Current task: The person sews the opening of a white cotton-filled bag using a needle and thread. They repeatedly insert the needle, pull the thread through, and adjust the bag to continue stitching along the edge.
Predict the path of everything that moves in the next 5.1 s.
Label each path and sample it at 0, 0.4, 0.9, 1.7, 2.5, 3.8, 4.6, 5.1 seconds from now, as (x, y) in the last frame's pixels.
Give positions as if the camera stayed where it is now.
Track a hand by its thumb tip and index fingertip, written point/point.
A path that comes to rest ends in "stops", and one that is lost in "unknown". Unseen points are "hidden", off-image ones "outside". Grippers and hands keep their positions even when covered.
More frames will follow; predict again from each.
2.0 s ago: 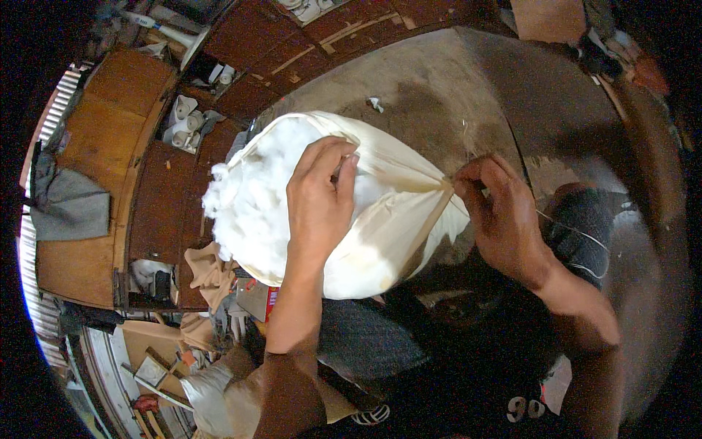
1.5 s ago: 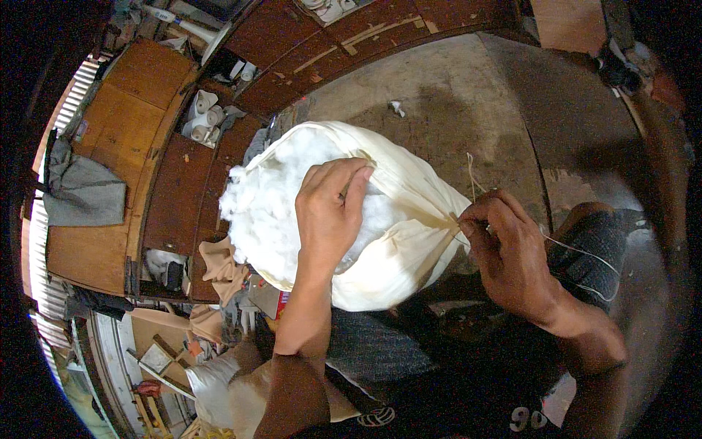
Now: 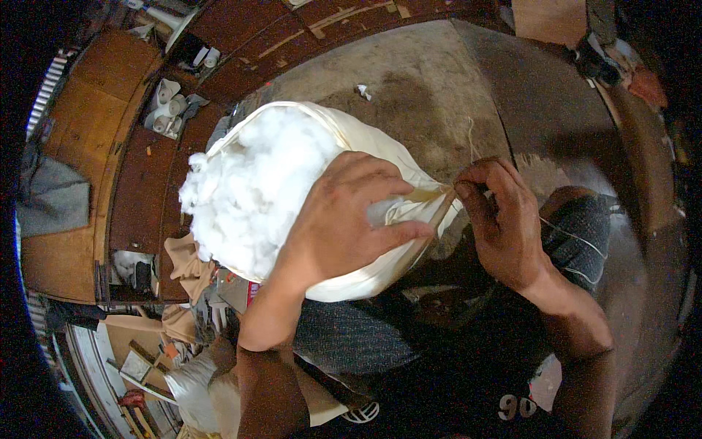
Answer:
sewing needle with thread: (472, 151) (467, 147) (463, 143) (462, 144) (464, 143) (462, 144) (477, 127) (436, 137)
left hand: (406, 217)/(404, 195) (402, 203)/(397, 196) (405, 206)/(396, 196) (403, 198)/(394, 186) (398, 206)/(392, 196) (403, 198)/(394, 192) (380, 191)/(382, 183) (384, 201)/(386, 188)
right hand: (465, 189)/(466, 181) (462, 185)/(459, 175) (455, 180)/(455, 172) (454, 183)/(454, 175) (456, 178)/(457, 173) (457, 179)/(455, 172) (470, 166)/(458, 148) (437, 158)/(436, 127)

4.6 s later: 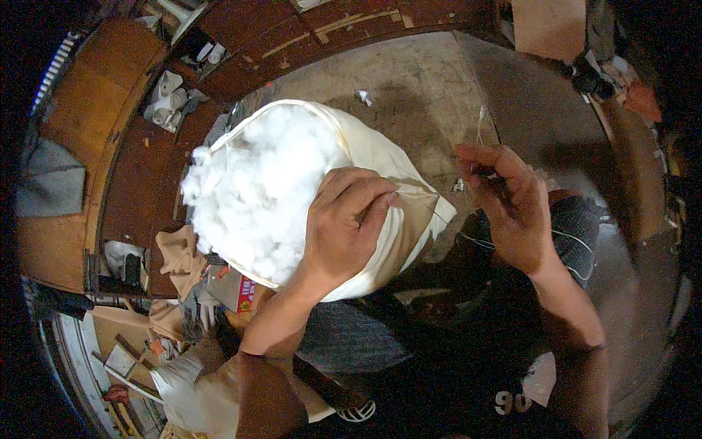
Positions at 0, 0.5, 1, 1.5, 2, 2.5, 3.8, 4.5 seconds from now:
sewing needle with thread: (478, 140) (441, 148) (452, 176) (443, 183) (440, 181) (432, 187) (436, 176) (429, 186)
right hand: (470, 177)/(460, 159) (441, 168)/(441, 139) (442, 187)/(438, 177) (440, 190)/(432, 179) (435, 188)/(427, 182) (428, 194)/(422, 189) (435, 179)/(426, 181) (424, 195)/(415, 200)

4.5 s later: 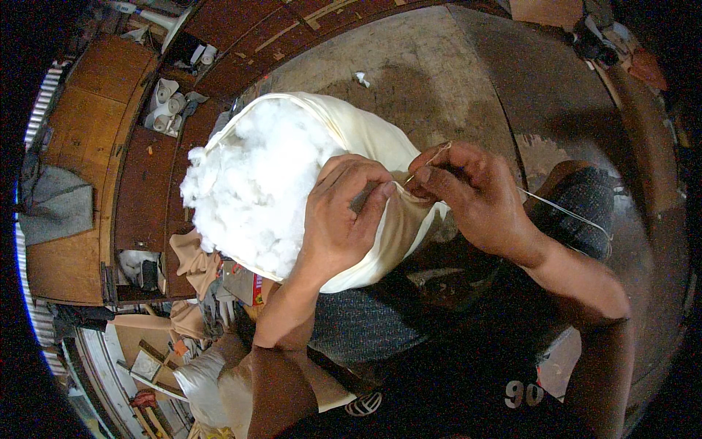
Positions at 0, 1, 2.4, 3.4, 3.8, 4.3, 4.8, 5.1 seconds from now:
sewing needle with thread: (426, 165) (399, 173) (448, 182) (441, 22) outside (557, 29) (611, 105) (554, 149)
left hand: (384, 186)/(382, 180) (379, 189)/(385, 174) (394, 183)/(387, 176) (407, 169)/(404, 165) (409, 162)/(408, 159) (411, 155)/(410, 150) (406, 149)/(403, 146) (402, 153)/(400, 148)
right hand: (420, 174)/(412, 180) (434, 196)/(417, 182) (442, 193)/(435, 174) (667, 237)/(646, 166) (578, 207)/(574, 178) (561, 213)/(561, 188) (585, 205)/(585, 181) (640, 185)/(640, 161)

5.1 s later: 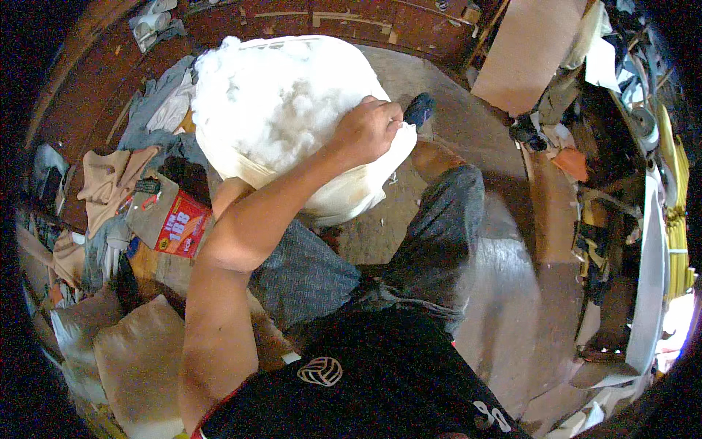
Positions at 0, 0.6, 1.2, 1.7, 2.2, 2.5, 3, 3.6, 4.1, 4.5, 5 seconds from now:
white cotton-filled fabric bag: (299, 125) (312, 113) (324, 104) (331, 103) stops
sewing needle with thread: (501, 146) (421, 175) (419, 165) (434, 148) (411, 179) (416, 165) hidden hidden (408, 139) (414, 172) (383, 198)
left hand: (400, 123)/(397, 121) (389, 130)/(387, 127) (394, 133)/(394, 128) (399, 134)/(398, 130) (399, 133)/(397, 130) (398, 132)/(397, 130) (396, 135)/(397, 131) (400, 134)/(398, 130) stops
right hand: (548, 178)/(549, 168) (412, 150)/(410, 135) (412, 148)/(410, 139) (437, 133)/(432, 135) (409, 193)/(410, 188) (428, 190)/(431, 176) (423, 139)/(424, 138) (426, 148)/(423, 141) (416, 145)/(412, 144) (413, 172)/(414, 167) (386, 219)/(384, 202)

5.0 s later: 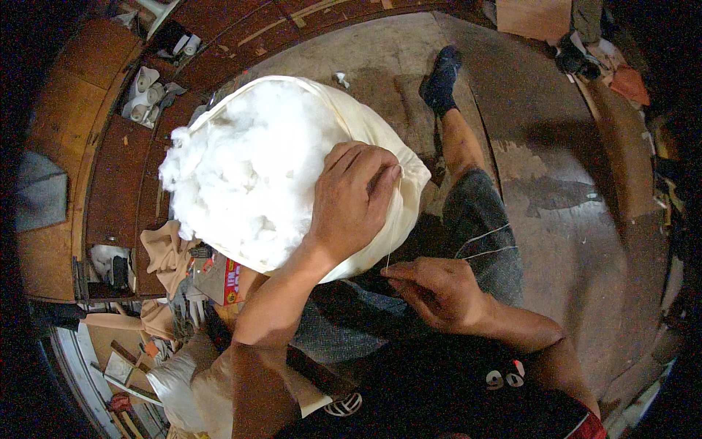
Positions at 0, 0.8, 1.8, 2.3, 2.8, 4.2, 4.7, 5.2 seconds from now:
sewing needle with thread: (388, 261) (419, 193) (437, 229) (437, 222) (430, 219) (452, 232) (448, 233) (443, 228)
left hand: (394, 169)/(390, 165) (384, 165)/(381, 158) (392, 180)/(397, 172) (393, 185)/(392, 177) (372, 198)/(365, 197) (349, 181)/(351, 163) (378, 136)/(382, 125) (383, 212)/(373, 193)
right hand: (397, 284)/(387, 270) (465, 150)/(456, 152) (429, 168)/(424, 163) (428, 164)/(423, 160) (429, 163)/(424, 159) (455, 173)/(449, 168) (455, 171)/(451, 166) (453, 166)/(447, 162)

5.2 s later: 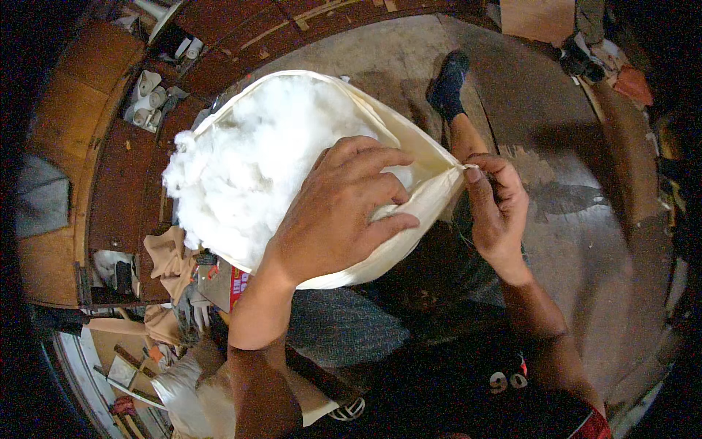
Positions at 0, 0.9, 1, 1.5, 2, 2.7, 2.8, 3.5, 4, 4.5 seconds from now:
left hand: (404, 221)/(394, 201) (400, 177)/(397, 167) (400, 177)/(396, 168) (400, 175)/(400, 166) (418, 189)/(413, 168) (410, 166)/(406, 151) (408, 169)/(405, 156) (413, 186)/(411, 175) (416, 185)/(404, 170) (420, 206)/(417, 188)

